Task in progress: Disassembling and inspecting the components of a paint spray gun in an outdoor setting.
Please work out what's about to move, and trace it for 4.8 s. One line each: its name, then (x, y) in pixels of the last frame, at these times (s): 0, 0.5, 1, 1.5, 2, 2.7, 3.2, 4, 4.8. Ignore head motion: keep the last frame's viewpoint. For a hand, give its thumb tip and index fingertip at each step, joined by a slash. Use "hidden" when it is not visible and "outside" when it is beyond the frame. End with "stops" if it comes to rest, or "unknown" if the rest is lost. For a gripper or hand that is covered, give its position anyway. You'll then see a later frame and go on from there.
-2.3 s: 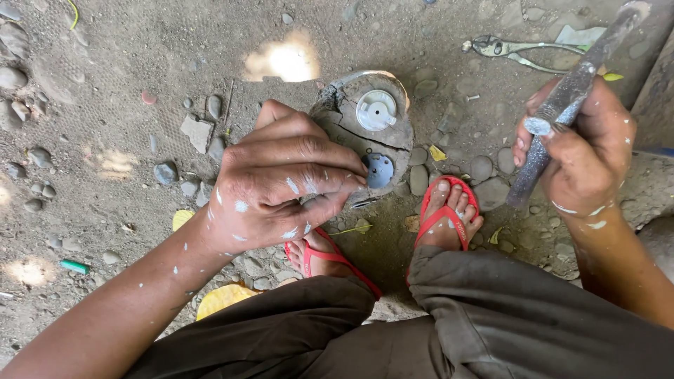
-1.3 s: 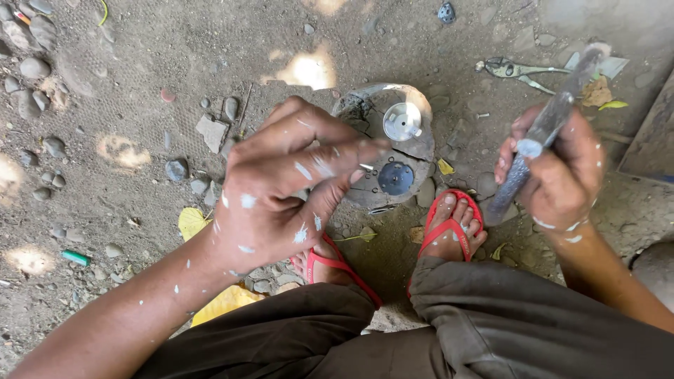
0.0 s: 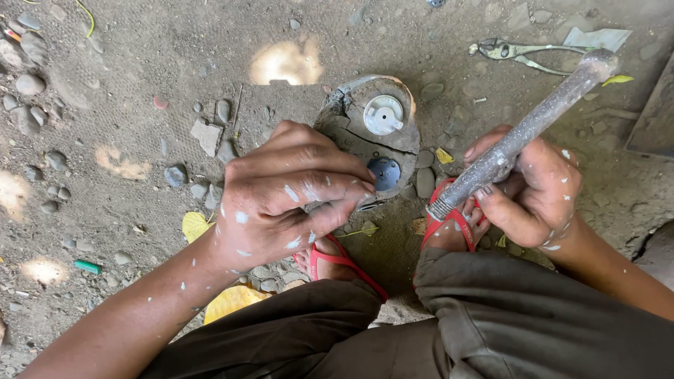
T-shaped metal bolt hammer: (511, 145) (507, 146) (506, 145) (509, 147) (518, 149) (528, 219) (494, 252) (493, 242) (491, 256)
left hand: (360, 201)/(361, 187) (359, 200)/(355, 190) (361, 197)/(354, 190) (360, 199)/(365, 187) (361, 210)/(367, 193) (332, 201)/(303, 202) (331, 218)/(305, 213) (325, 215)/(303, 202) (321, 220)/(305, 186)
right hand: (488, 177)/(480, 154) (486, 177)/(478, 152) (488, 177)/(477, 153) (492, 177)/(484, 149) (499, 183)/(496, 146) (519, 217)/(482, 146) (502, 255)/(428, 190) (502, 225)/(449, 182) (476, 210)/(420, 197)

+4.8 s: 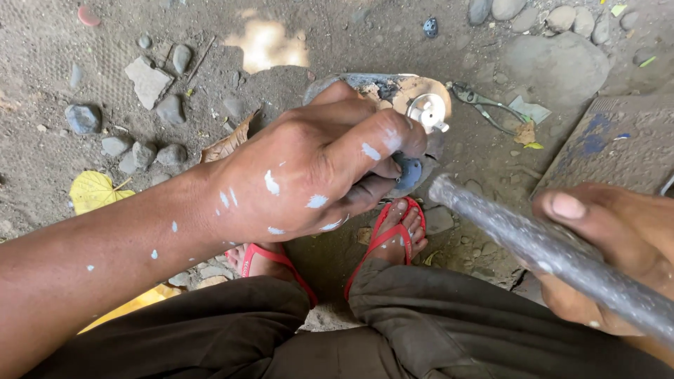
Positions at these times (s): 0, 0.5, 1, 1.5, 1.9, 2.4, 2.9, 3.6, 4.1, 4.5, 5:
T-shaped metal bolt hammer: (542, 253) (527, 262) (510, 246) (563, 207) (477, 239) (466, 250) (451, 247) (433, 246) (436, 242) (433, 237) (438, 235)
black perforated disc: (406, 175) (406, 175) (406, 175) (401, 175) (396, 177) (391, 180) (388, 176) (382, 180) (382, 179) (382, 178) (388, 176)
left hand: (381, 195)/(413, 151) (381, 183)/(397, 168) (376, 181)/(380, 179) (372, 181)/(414, 165) (379, 207)/(402, 187) (396, 211)/(406, 196) (386, 173)/(400, 150) (407, 170)/(426, 150) (414, 173)/(437, 147) (398, 182)/(430, 154) (405, 175)/(434, 149)
right hand: (509, 216)/(508, 190) (501, 229)/(493, 186) (497, 227)/(483, 186) (495, 203)/(521, 189) (406, 222)/(422, 186) (403, 234)/(411, 184) (405, 242)/(409, 178) (418, 230)/(405, 180) (414, 230)/(408, 178) (415, 224)/(407, 176) (419, 221)/(410, 174)

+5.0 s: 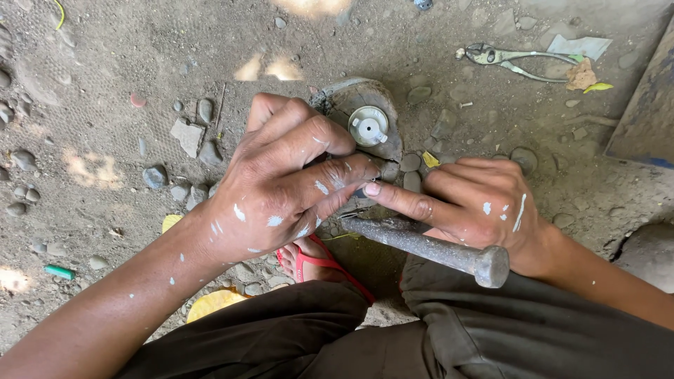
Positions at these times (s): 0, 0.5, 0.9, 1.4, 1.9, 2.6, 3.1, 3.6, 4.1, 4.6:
T-shaped metal bolt hammer: (419, 244) (516, 189) (503, 229) (494, 266) (539, 259) (530, 234) (514, 242) (494, 266) (494, 280) (514, 271)
left hand: (359, 194)/(373, 166) (358, 199)/(364, 173) (346, 201)/(343, 189) (338, 207)/(333, 194) (337, 205)/(332, 191) (349, 208)/(339, 192) (352, 221)/(339, 203) stops
right hand: (405, 230)/(370, 189) (475, 238)/(470, 198) (485, 230)/(468, 159) (470, 232)/(431, 175) (517, 237)/(501, 206) (508, 204)/(514, 154) (491, 216)/(492, 160) (477, 239)/(456, 182) (455, 238)/(447, 197) (460, 230)/(466, 189)

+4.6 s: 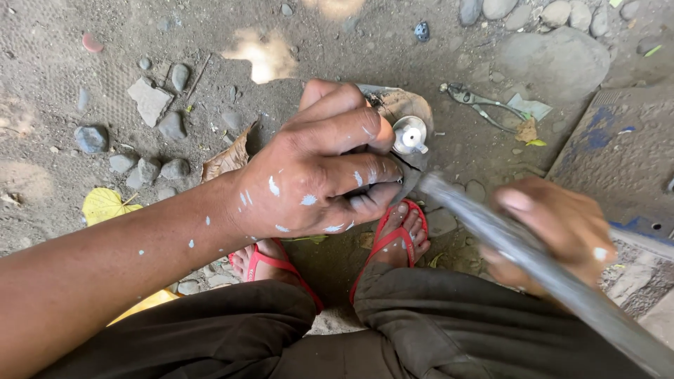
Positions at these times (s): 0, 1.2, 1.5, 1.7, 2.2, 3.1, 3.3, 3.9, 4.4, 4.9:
T-shaped metal bolt hammer: (532, 263) (546, 260) (571, 246) (566, 202) (429, 167) (453, 177) stops
black perforated disc: (389, 180) (389, 180) (389, 180) (389, 180) (408, 181) (449, 168) (441, 171) (462, 155) (461, 150) (466, 148)
small metal punch tube: (400, 180) hidden hidden hidden hidden hidden hidden hidden (408, 158) (408, 158)
left hand: (388, 205)/(390, 180) (395, 210)/(388, 155) (390, 209)/(386, 151) (390, 210)/(393, 154) (406, 189)/(420, 169) (436, 192)/(445, 163) (443, 192)/(453, 166) (383, 170)/(400, 150) (375, 168)/(404, 136) (391, 167)/(421, 125)
right hand: (468, 229)/(492, 190) (538, 225)/(524, 207) (559, 256)/(568, 183) (519, 221)/(530, 163) (439, 182)/(440, 156) (442, 213)/(467, 168) (451, 187)/(453, 169) (488, 163)/(481, 151) (491, 155)/(483, 146) (489, 160)/(492, 145)

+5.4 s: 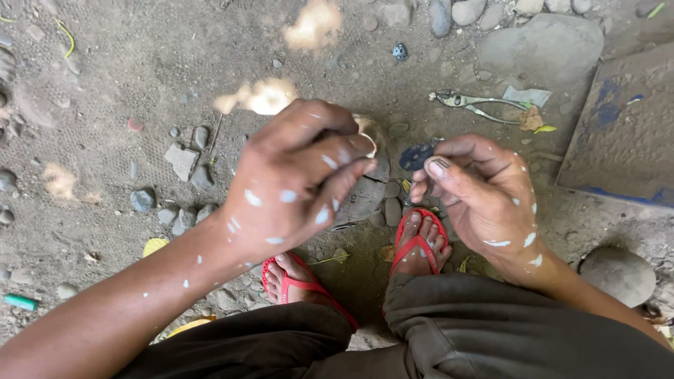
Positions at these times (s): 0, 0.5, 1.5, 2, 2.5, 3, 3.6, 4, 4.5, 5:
black perforated disc: (417, 157) (432, 140) (435, 135) (439, 130) (445, 162) (374, 121) (220, 145) (362, 193) (270, 95) outside
round silver air cap: (364, 145) (363, 128) (375, 136) (375, 134) (359, 158) (303, 179) (230, 207) hidden hidden hidden
left hand: (372, 177)/(376, 157) (323, 119)/(345, 99) (347, 127)/(387, 107) (361, 149)/(402, 118) (437, 173)/(428, 158) (348, 175)/(368, 166) (204, 180)/(217, 203) (341, 210)/(342, 203) (219, 114)/(207, 96) (256, 92)/(269, 79)
right hand: (445, 167)/(438, 156) (456, 160)/(452, 141) (458, 157)/(455, 142) (458, 154)/(456, 133) (484, 174)/(461, 159) outside outside outside unknown

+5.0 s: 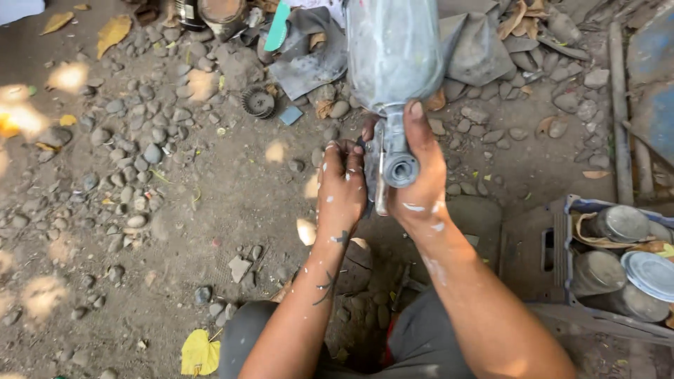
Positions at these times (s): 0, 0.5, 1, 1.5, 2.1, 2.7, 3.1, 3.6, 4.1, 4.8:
black perforated disc: (369, 170) (383, 207) (385, 191) (384, 186) (387, 185) (383, 189) stops
paint spray gun with cup: (395, 111) (395, 113) (368, 123) (370, 122) (370, 121) (364, 125) stops
left hand: (355, 148)/(356, 150) (362, 209)/(357, 207) (371, 200)/(365, 196) (372, 194)/(353, 191) (399, 209)/(376, 168) (392, 214)/(375, 173) (394, 216)/(375, 172) (394, 214)/(373, 177) stops
right hand: (423, 106)/(376, 114) (440, 101)/(383, 112) (411, 112)/(363, 128) (409, 109)/(365, 120) (414, 105)/(361, 120) (409, 110)/(359, 126) (411, 109)/(364, 133) (408, 109)/(365, 130) (404, 110)/(363, 134) (406, 112)/(367, 137)

